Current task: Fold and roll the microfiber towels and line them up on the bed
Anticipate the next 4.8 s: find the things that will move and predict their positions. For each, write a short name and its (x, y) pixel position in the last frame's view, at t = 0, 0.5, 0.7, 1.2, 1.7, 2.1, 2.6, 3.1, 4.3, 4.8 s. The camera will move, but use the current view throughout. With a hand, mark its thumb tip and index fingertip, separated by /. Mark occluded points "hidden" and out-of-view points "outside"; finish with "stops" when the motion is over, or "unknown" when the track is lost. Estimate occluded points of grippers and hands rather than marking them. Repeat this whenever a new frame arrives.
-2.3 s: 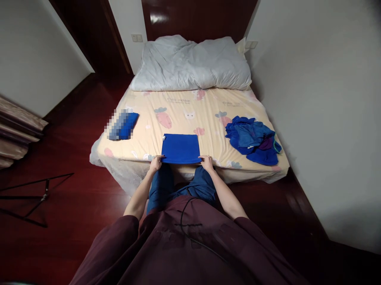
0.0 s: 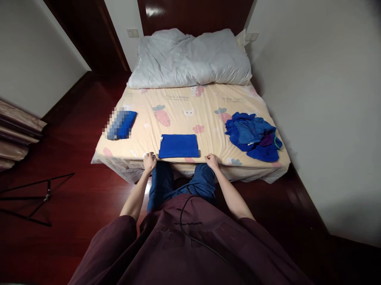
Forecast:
left hand: (154, 156)/(154, 153) (164, 159)/(166, 150) (162, 158)/(165, 149) (160, 159)/(165, 154) (159, 155)/(161, 154) (159, 155)/(158, 153) (159, 154)/(158, 155) (163, 158)/(165, 151) (162, 154)/(163, 149) (162, 150)/(161, 147)
right hand: (206, 156)/(205, 156) (194, 157)/(192, 150) (196, 156)/(192, 149) (200, 158)/(194, 153) (199, 154)/(198, 155) (199, 153)/(200, 151) (199, 153)/(201, 152) (201, 155)/(199, 151) (198, 153)/(198, 153) (198, 151)/(199, 152)

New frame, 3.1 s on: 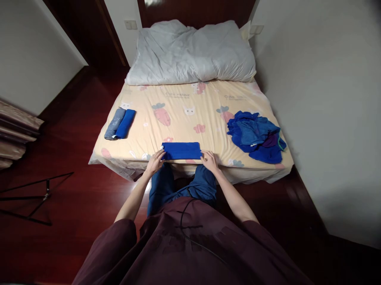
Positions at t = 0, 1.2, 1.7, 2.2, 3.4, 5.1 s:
royal blue microfiber towel: (182, 151) (180, 152) (181, 152) (181, 152) (179, 153) (127, 126)
left hand: (163, 159)/(166, 152) (162, 155)/(163, 150) (161, 151)/(161, 147) (162, 149)/(163, 146) (170, 162)/(166, 155) (125, 115)/(123, 110)
right hand: (202, 156)/(200, 152) (199, 154)/(199, 154) (199, 152)/(200, 153) (199, 152)/(199, 151) (194, 151)/(191, 146) (126, 136)/(130, 132)

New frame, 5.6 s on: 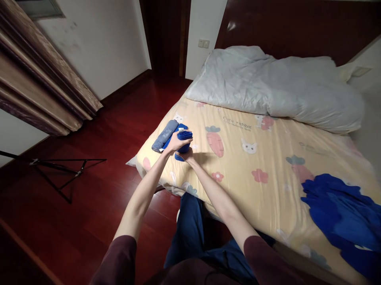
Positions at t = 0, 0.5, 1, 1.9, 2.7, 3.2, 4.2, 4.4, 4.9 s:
royal blue microfiber towel: (184, 145) (186, 142) (189, 137) (182, 135) stops
lighter blue microfiber towel: (354, 218) (354, 218) (354, 218) (354, 218) (359, 211) (365, 216) (348, 200) (309, 195) (253, 206)
left hand: (193, 140)/(191, 133) (188, 131)/(173, 117) (201, 147)/(205, 141) (207, 177)/(209, 166) (217, 253)/(220, 252) (216, 251)/(217, 249) (303, 259)/(283, 225) (301, 242)/(282, 227) (282, 224)/(265, 213)

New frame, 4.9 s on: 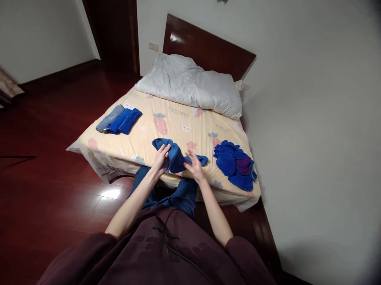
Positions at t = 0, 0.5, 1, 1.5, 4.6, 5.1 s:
lighter blue microfiber towel: (177, 157) (176, 163) (180, 166) (176, 166) (176, 164) (181, 129)
left hand: (171, 144)/(169, 145) (153, 158)/(152, 162) (149, 184)/(153, 180) (139, 177)/(142, 174) (116, 128)/(115, 127) (122, 108)/(121, 110)
right hand: (184, 163)/(188, 149) (174, 169)/(172, 167) (151, 180)/(146, 181) (174, 175)/(169, 174) (231, 155)/(232, 157) (231, 144)/(229, 145)

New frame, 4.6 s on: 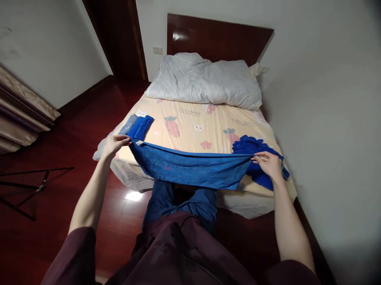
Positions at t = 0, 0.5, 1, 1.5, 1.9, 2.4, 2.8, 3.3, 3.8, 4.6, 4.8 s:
lighter blue microfiber towel: (190, 169) (193, 133) (185, 144) (185, 153) stops
left hand: (131, 139)/(130, 138) (133, 119)/(134, 120) (145, 149)/(143, 149) (142, 156)/(143, 155) (164, 149)/(164, 143) (180, 157)/(181, 150) (163, 153)/(161, 147) (156, 153)/(152, 147) (179, 154)/(178, 147) (161, 136)/(160, 132) (165, 142)/(164, 137)
right hand: (253, 155)/(255, 156) (252, 142)/(250, 143) (222, 156)/(222, 160) unknown

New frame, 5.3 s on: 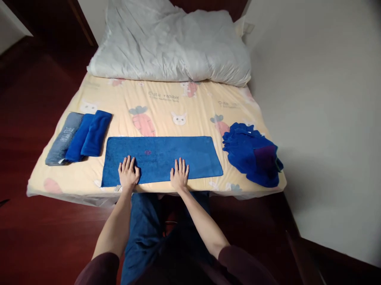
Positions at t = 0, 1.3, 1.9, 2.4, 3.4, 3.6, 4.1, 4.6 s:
left hand: (137, 166)/(134, 156) (137, 167)/(135, 156) (143, 187)/(141, 175) (151, 213)/(151, 207) (170, 180)/(172, 175) (168, 181)/(171, 176) (169, 182)/(170, 179) (165, 176)/(171, 169)
right hand: (172, 167)/(175, 158) (211, 168)/(215, 161) (203, 188)/(205, 178) (194, 209)/(191, 200) stops

